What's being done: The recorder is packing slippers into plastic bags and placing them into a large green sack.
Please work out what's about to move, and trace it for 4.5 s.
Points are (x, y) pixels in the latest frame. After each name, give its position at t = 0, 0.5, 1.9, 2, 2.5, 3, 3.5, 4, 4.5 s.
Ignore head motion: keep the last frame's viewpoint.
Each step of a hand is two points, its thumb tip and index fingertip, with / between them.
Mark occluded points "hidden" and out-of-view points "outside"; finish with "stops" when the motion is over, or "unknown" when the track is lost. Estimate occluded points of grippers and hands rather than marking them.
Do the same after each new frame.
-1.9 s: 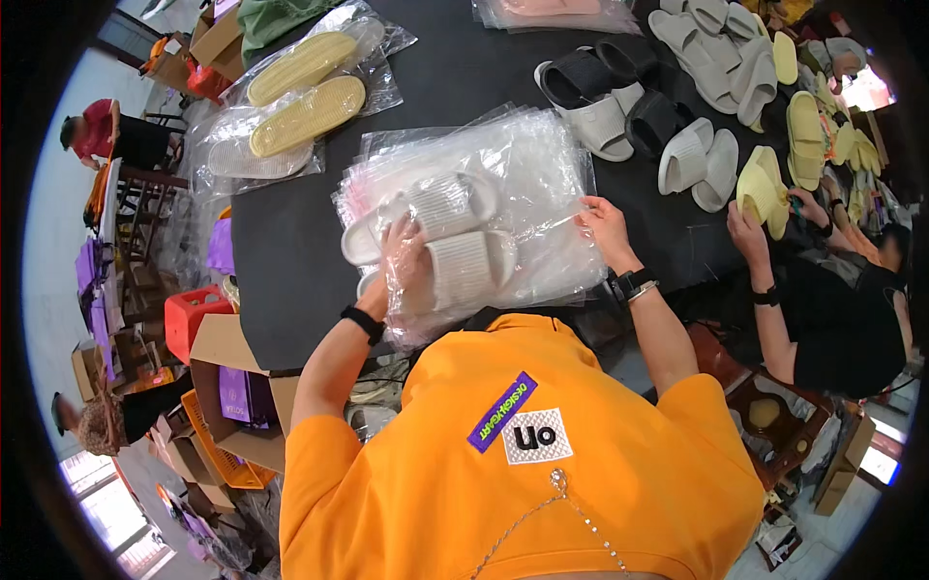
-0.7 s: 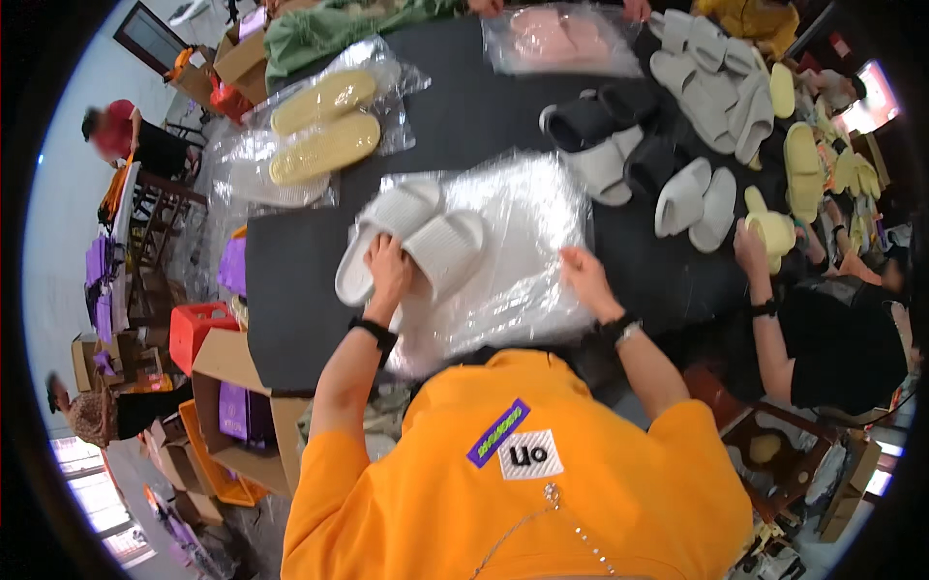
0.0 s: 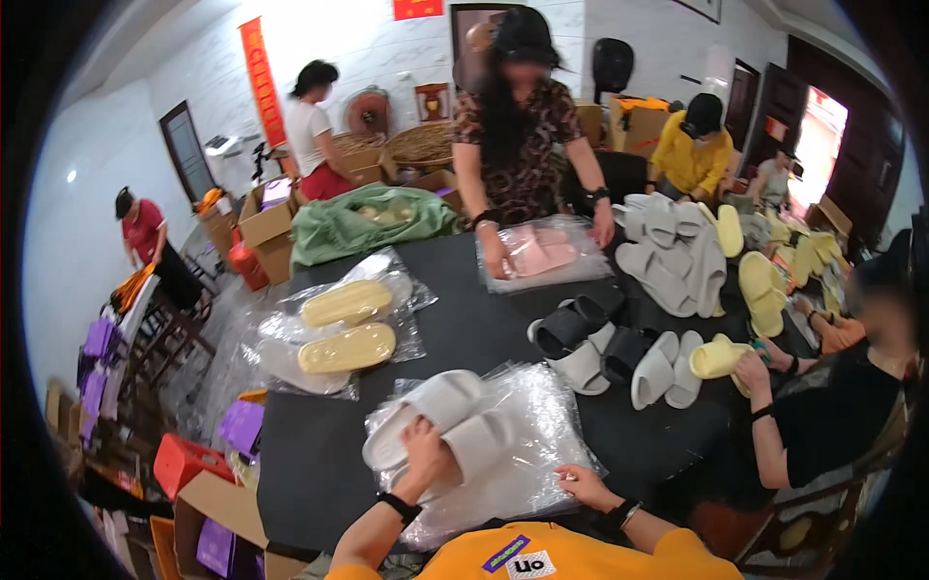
pair of pale grey ribbed slippers: (440, 432) (489, 433) (494, 440) (492, 447) (497, 437) (472, 448) (494, 458) stops
left hand: (444, 444)/(441, 431) (490, 437)/(493, 422) (491, 446)/(496, 429) (492, 450)/(497, 435) (492, 445)/(498, 426) (475, 452)/(479, 437) (496, 462)/(503, 445) (506, 469)/(514, 452) (441, 452)/(435, 436)
right hand: (558, 483)/(555, 474) (561, 485)/(560, 483) (565, 486)/(564, 475) (566, 488)/(565, 476) (564, 489)/(562, 478) (567, 488)/(563, 477) (573, 470)/(574, 451) (549, 467)/(547, 440) (552, 465)/(546, 451)

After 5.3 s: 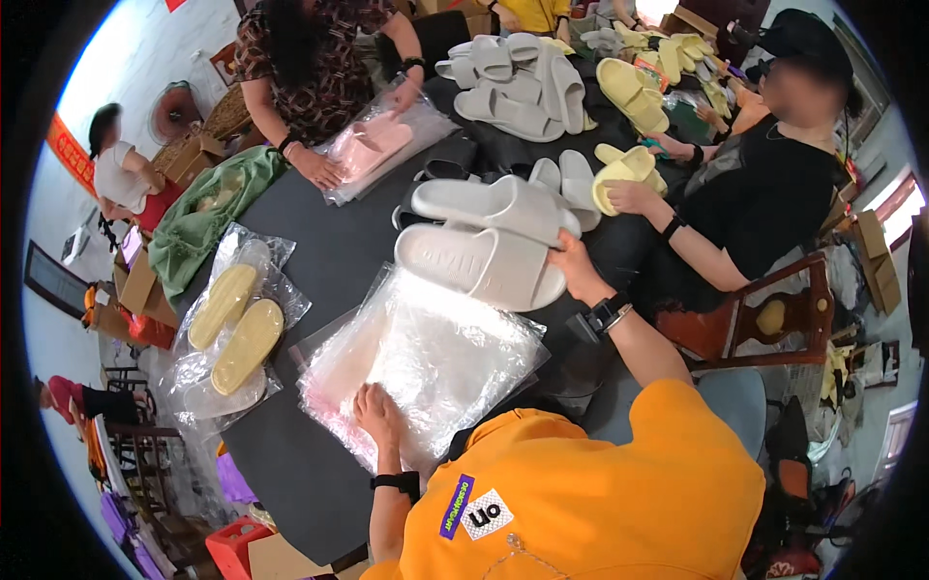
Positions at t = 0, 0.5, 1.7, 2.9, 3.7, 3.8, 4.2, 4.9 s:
pair of pale grey ribbed slippers: (486, 239) (527, 158) (508, 164) stops
left hand: (384, 398)/(376, 386) (394, 394)/(382, 383) (351, 407)/(325, 421) (352, 409)/(334, 422) (370, 385)/(343, 365) (382, 363)/(358, 338) (371, 317)/(341, 300) (377, 336)/(361, 339)
right hand: (540, 252)/(536, 233) (542, 183)/(567, 167) (475, 342)/(466, 302) (476, 345)/(466, 306) (479, 343)/(470, 305) (480, 343)/(471, 305) (480, 346)/(472, 306) (473, 344)/(473, 298)

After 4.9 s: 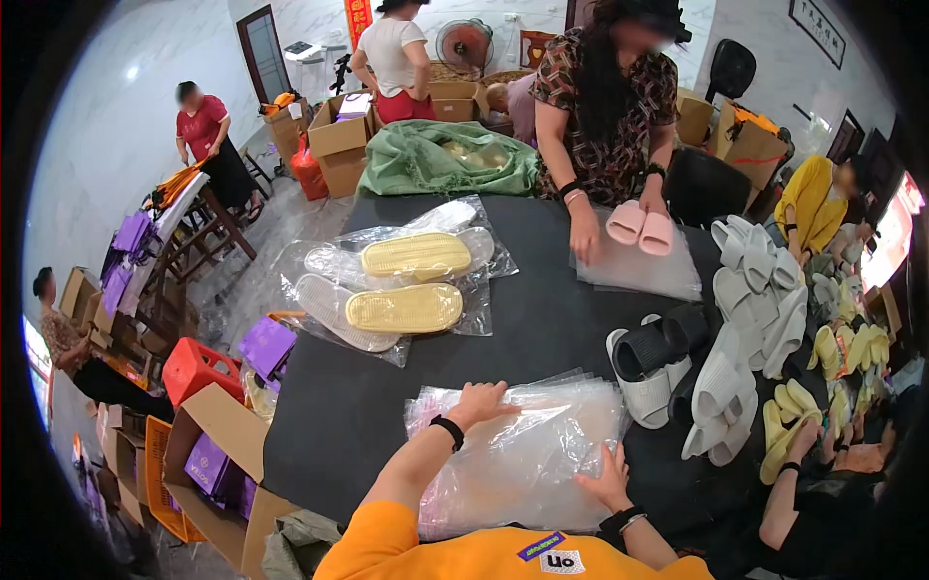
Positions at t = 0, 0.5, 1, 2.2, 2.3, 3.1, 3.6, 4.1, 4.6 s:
left hand: (519, 408)/(500, 395) (521, 414)/(526, 382) (500, 509)/(495, 476) (479, 525)/(469, 505) (475, 527)/(465, 509) (489, 509)/(484, 490) (432, 509)/(426, 490) (389, 481)/(371, 465) (392, 485)/(374, 468)
right hand: (577, 480)/(607, 446) (534, 515)/(539, 477) (531, 514)/(538, 471) (564, 502)/(557, 476) (563, 500)/(557, 475) (570, 498)/(572, 469) (532, 495)/(543, 457) stops

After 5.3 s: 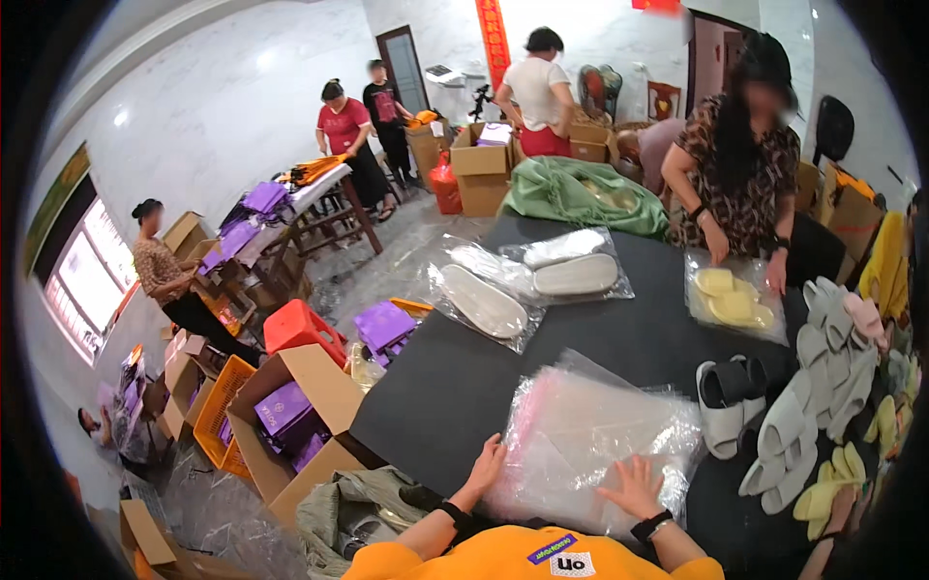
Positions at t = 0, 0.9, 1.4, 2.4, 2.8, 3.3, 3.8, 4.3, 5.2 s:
left hand: (506, 447)/(495, 435) (494, 462)/(475, 435) (496, 461)/(478, 436) (540, 483)/(544, 457) (530, 461)/(517, 432) (526, 434)/(507, 402) (611, 393)/(608, 363) (582, 413)/(577, 393) (564, 470)/(573, 445)
right hand: (600, 494)/(621, 464) (592, 495)/(600, 474) (589, 495)/(595, 474) (609, 496)/(628, 469) (657, 478)/(688, 457) (648, 484)/(679, 462) (643, 492)/(677, 466) (641, 488)/(674, 464) (573, 507)/(587, 473)

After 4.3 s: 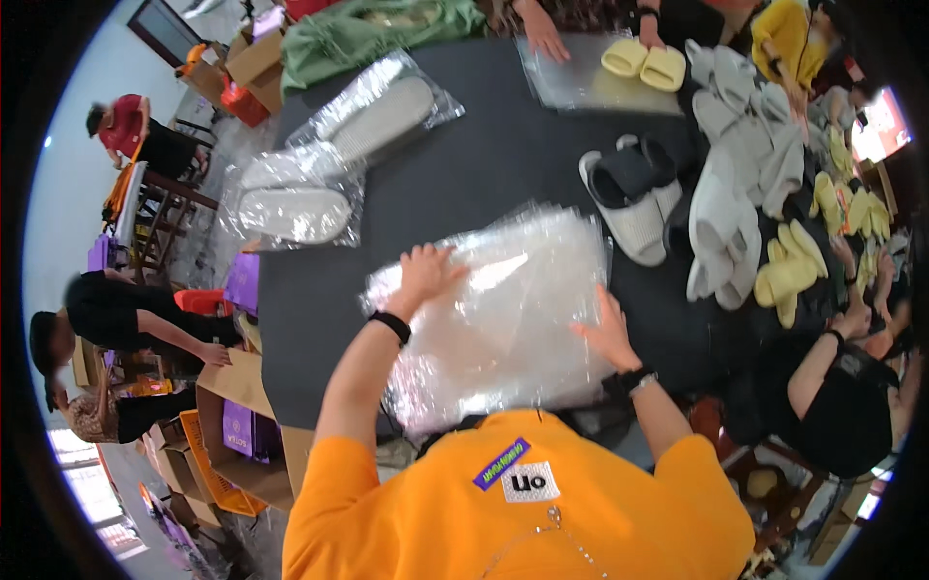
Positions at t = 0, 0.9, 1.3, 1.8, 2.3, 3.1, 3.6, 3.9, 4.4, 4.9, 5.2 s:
large olive-green woven sack: (389, 457) (389, 457) (389, 457) (389, 457) (389, 457) (383, 495) (377, 490) (385, 492) (381, 503) (368, 502) (368, 495)
left hand: (465, 271)/(450, 248) (478, 349)/(472, 319) (420, 392)/(393, 376) (420, 387)/(389, 375) (444, 479)/(429, 482) (398, 500)/(400, 532) (431, 519)/(419, 541) (432, 532)/(429, 531) (442, 539)/(435, 534) (443, 525)/(443, 532) (447, 535)/(443, 535)
right hand: (576, 328)/(601, 286) (512, 380)/(506, 336) (513, 376)/(507, 332) (513, 372)/(503, 325) (522, 351)/(505, 314) (529, 354)/(519, 323) (476, 375)/(462, 350) (426, 417)/(408, 400) (406, 486)/(386, 463) (388, 459)/(369, 417) (388, 430)/(374, 402)

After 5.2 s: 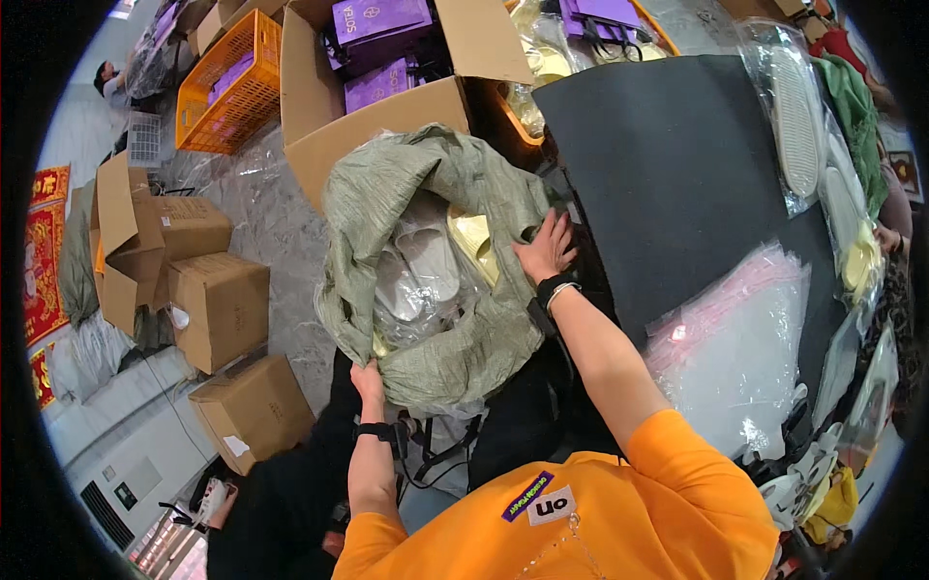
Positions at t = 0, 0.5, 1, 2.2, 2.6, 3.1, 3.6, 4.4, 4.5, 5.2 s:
large olive-green woven sack: (433, 268) (408, 296) (345, 402) hidden hidden (888, 188) (834, 136) (818, 113) stops
left hand: (375, 359)/(366, 350) (339, 368)/(337, 358) (237, 439)/(236, 431) unknown
right hand: (517, 244)/(549, 213) (519, 235)/(503, 241) (466, 290)/(413, 318) unknown

